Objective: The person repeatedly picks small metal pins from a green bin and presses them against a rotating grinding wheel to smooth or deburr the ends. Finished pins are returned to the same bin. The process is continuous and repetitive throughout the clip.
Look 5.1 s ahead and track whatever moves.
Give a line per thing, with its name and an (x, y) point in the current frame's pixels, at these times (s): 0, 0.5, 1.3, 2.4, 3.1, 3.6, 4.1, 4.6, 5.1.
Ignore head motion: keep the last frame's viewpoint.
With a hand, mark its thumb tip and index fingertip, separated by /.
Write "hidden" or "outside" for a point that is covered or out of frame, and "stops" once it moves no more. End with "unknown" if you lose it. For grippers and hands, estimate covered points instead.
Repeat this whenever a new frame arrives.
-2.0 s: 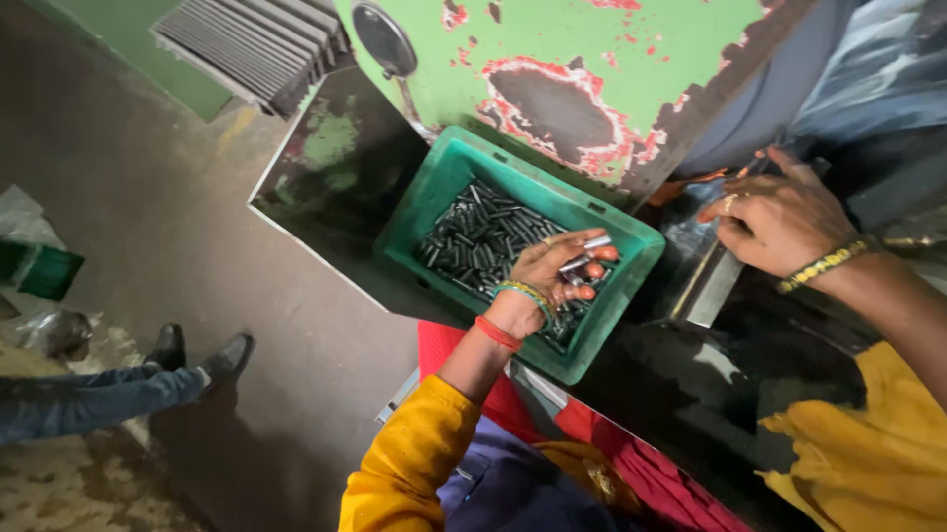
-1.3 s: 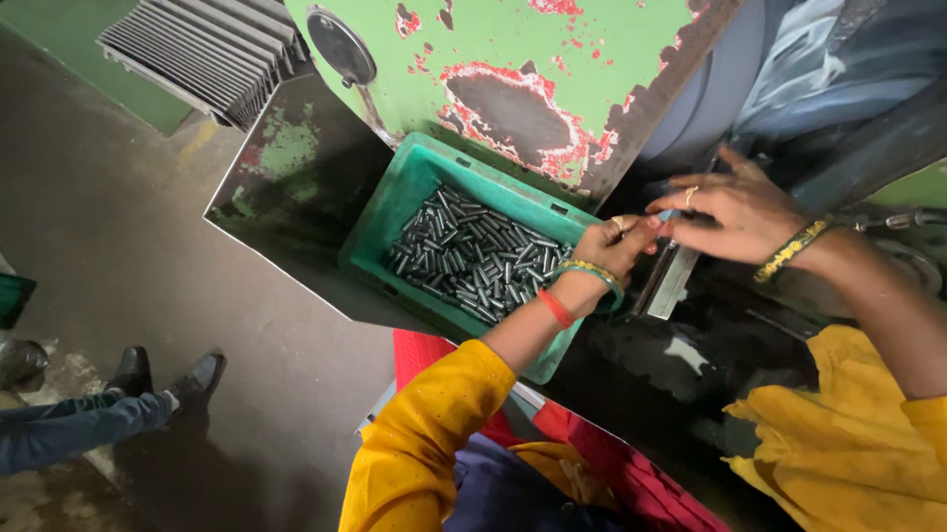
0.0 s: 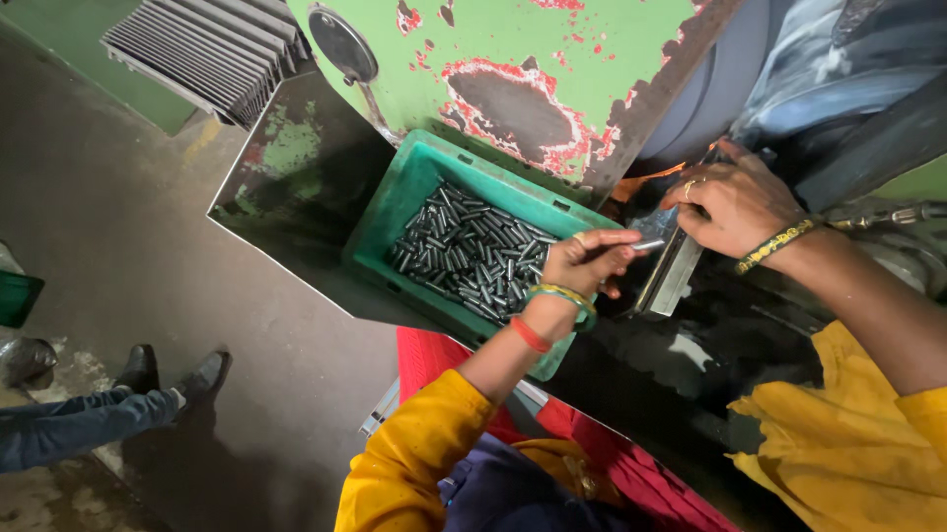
left hand: (630, 252)/(638, 237) (640, 241)/(659, 213) (646, 258)/(642, 248) (641, 264)/(644, 234) (655, 237)/(652, 199) (517, 266)/(473, 233) (471, 237)/(411, 218) (470, 238)/(431, 212) (468, 227)/(459, 217)
right hand: (682, 212)/(671, 207) (672, 242)/(670, 215) (680, 209)/(670, 203) (677, 227)/(672, 221) (671, 246)/(667, 215) (672, 236)/(666, 220) (662, 224)/(657, 211) (659, 230)/(655, 216) (666, 234)/(660, 218)

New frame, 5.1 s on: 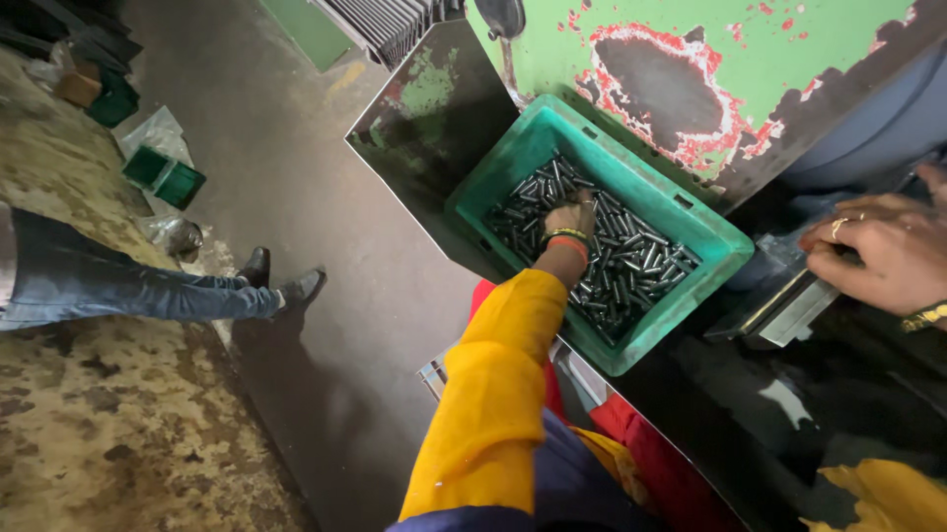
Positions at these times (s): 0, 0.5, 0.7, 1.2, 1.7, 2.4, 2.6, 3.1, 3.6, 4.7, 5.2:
handful of small metal pins: hidden (661, 248) (719, 282) (777, 240) (649, 214) (675, 242) (728, 261) (784, 263) (741, 260) (745, 258) (768, 276)
left hand: (581, 210)/(575, 197) (681, 223)/(685, 240) (755, 264)/(760, 267) (820, 256)/(812, 254) (658, 185)/(661, 196) (680, 225)/(699, 215) (738, 261)/(753, 249) (800, 252)/(798, 272) (750, 259)/(761, 241) (747, 255)/(760, 235) (773, 279)/(783, 268)
right hand: (815, 261)/(813, 243) (828, 265)/(829, 254) (841, 261)/(840, 254) (833, 254)/(823, 232) (819, 279)/(821, 246) (835, 267)/(834, 244) (835, 258)/(831, 241) (826, 255)/(826, 233) (828, 267)/(825, 241) (827, 272)/(824, 240) (834, 254)/(833, 237)

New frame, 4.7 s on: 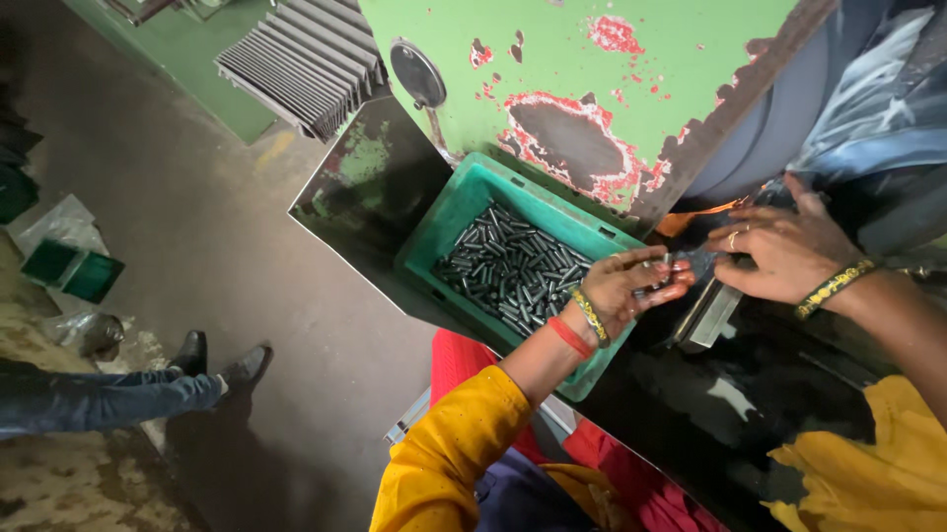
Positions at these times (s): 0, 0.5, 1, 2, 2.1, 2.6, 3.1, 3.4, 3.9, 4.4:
handful of small metal pins: (657, 273) (679, 286) (672, 272) hidden hidden (590, 277) (643, 276) (676, 275) (696, 295) hidden
left hand: (658, 271)/(665, 252) (683, 289)/(689, 277) (673, 283)/(692, 255) (690, 240)/(706, 260) (683, 241)/(698, 245) (591, 289)/(589, 255) (700, 278)/(708, 275) (679, 295)/(701, 248) (683, 309)/(683, 274) (677, 235)/(682, 217)

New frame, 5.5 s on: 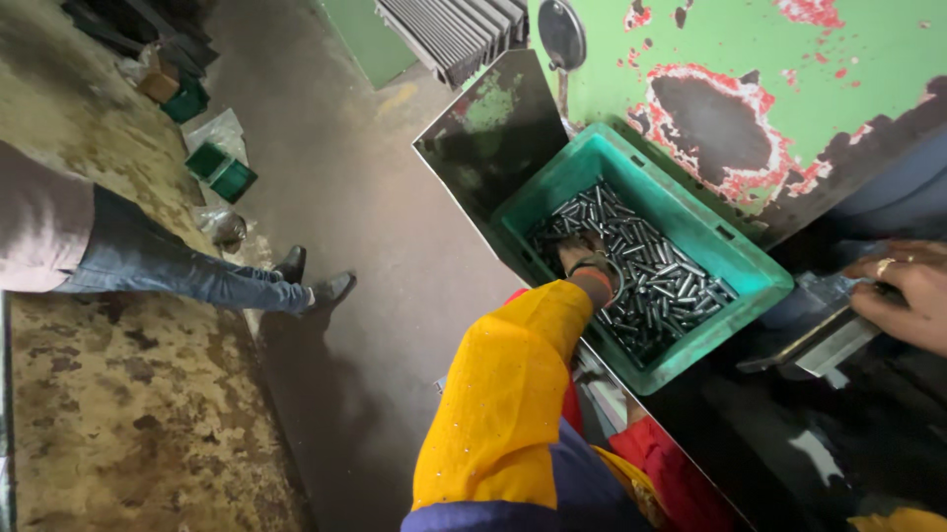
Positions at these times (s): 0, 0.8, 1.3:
handful of small metal pins: hidden (647, 260) (683, 283)
left hand: (615, 285)/(596, 259) (654, 226)/(666, 240) (690, 263)/(704, 263)
right hand: (851, 293)/(851, 273) (862, 303)/(864, 289) (875, 304)/(875, 285)

